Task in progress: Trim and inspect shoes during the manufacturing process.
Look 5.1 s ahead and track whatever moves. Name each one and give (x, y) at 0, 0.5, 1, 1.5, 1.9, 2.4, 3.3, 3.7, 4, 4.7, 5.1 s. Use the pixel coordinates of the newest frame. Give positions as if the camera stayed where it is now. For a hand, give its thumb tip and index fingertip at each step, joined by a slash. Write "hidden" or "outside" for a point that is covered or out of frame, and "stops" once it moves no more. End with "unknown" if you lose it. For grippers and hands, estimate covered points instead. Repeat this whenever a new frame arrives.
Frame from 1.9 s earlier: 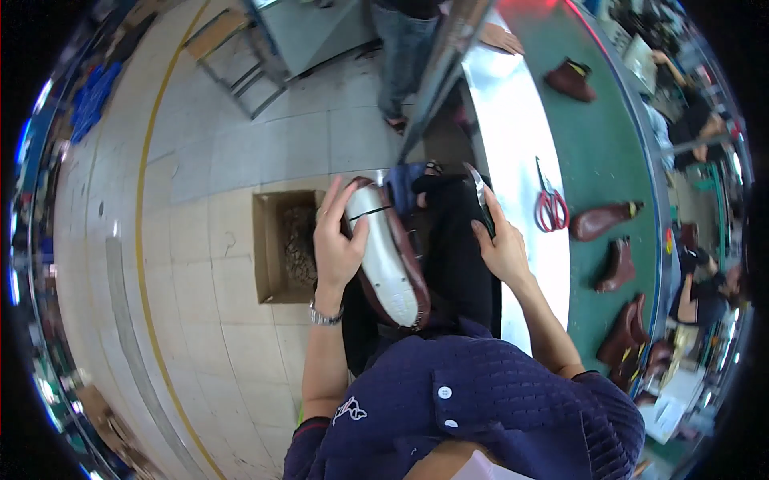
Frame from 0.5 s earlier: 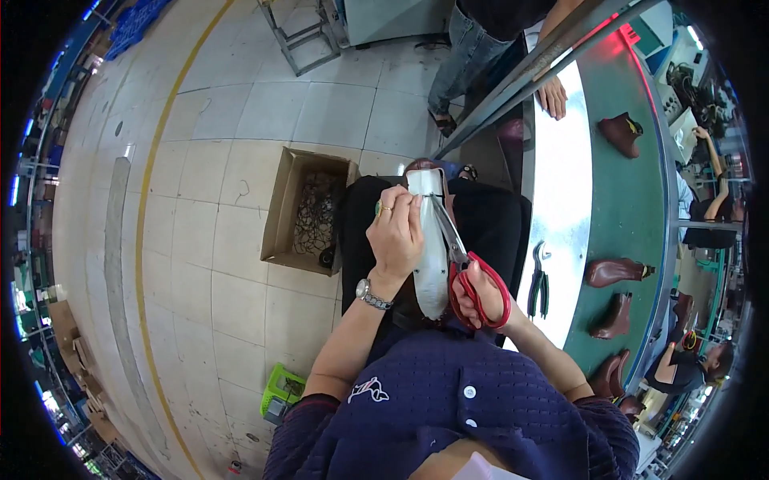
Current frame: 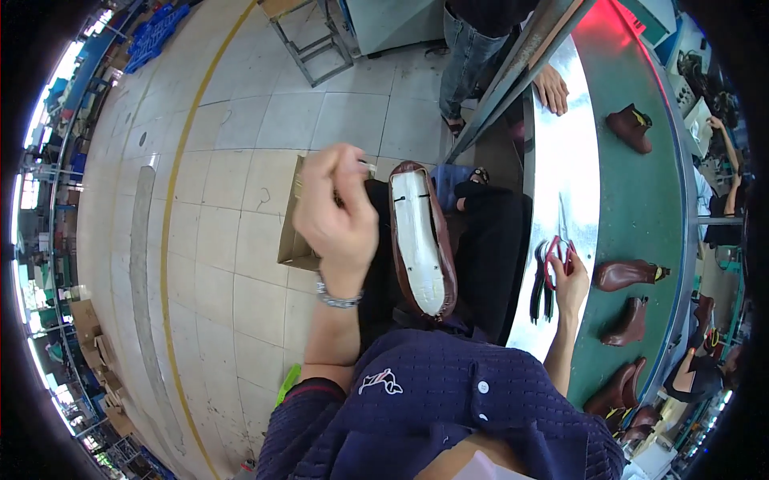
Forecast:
brown leather boot with white insole: (422, 240) (415, 244) (420, 238) (420, 238) (467, 196) (460, 156) (449, 171) (455, 174) (455, 176) (453, 176) (441, 176)
green-handled lasting pliers: (542, 278) (542, 278) (541, 269) (539, 267) (539, 270) (534, 248) (516, 169) (517, 180) (514, 184) (506, 157) (496, 161)
left hand: (346, 156)/(350, 153) (392, 200)/(389, 190) (346, 169)/(341, 162) (331, 198)/(305, 173) (477, 202)/(474, 170) (466, 127)/(453, 132) (474, 190)/(469, 128) (476, 194)/(474, 138) (478, 198)/(477, 148) (476, 198)/(474, 158) (473, 193)/(467, 156)
right hand: (554, 257)/(569, 253) (556, 258)/(568, 248) (540, 269)/(553, 257) (528, 275)/(545, 262) (537, 262)/(537, 257) (520, 253)/(519, 233) (520, 183)/(509, 155) (510, 196)/(509, 165) (509, 200)/(510, 168) (509, 174)/(504, 135) (500, 183)/(497, 148)

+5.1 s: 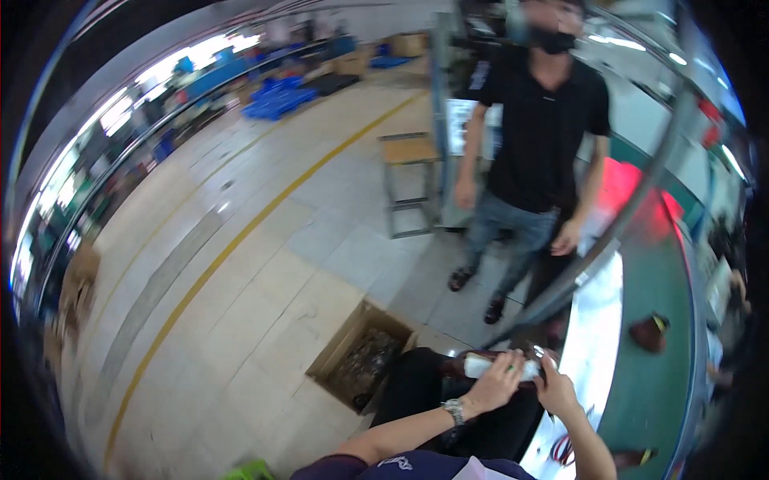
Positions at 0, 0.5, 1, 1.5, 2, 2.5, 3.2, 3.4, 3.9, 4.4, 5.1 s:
brown leather boot with white insole: (496, 366) (518, 353) (516, 351) (493, 366) (492, 373) (495, 371) (499, 370) (497, 373) (509, 376) (503, 378) (502, 370)
green-handled lasting pliers: (542, 366) (547, 352) (550, 349) (542, 369) (549, 365) (566, 397) (566, 374) (553, 379) (529, 411) (527, 403) (521, 365)
left hand: (514, 385)/(521, 357) (530, 378)/(534, 352) (532, 375)/(537, 353) (514, 382)/(518, 360) (509, 394)/(523, 366) (517, 397)/(535, 353) (524, 395)/(532, 365) (521, 399)/(532, 372) (508, 369)/(509, 362) (488, 386)/(508, 360) (488, 384)/(500, 365)
right hand: (537, 381)/(545, 354) (543, 372)/(550, 344) (545, 371)/(554, 343) (540, 381)/(545, 346) (542, 380)/(558, 345) (554, 403)/(576, 372) (557, 383)/(574, 346) (549, 388)/(553, 353) (528, 408)/(529, 388) (523, 411)/(528, 384) (513, 388)/(529, 354)

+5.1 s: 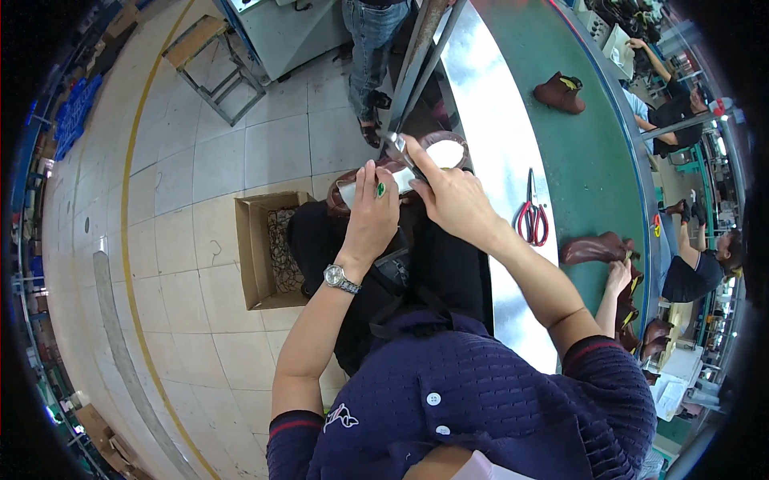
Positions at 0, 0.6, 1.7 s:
brown leather boot with white insole: (399, 175) (392, 165) (405, 154)
green-handled lasting pliers: (408, 158) (359, 155) (350, 162)
left hand: (390, 201)/(387, 173) (357, 203)/(349, 168) (362, 206)/(325, 157)
right hand: (418, 189)/(409, 142) (376, 205)/(366, 140) (363, 204)/(354, 145)

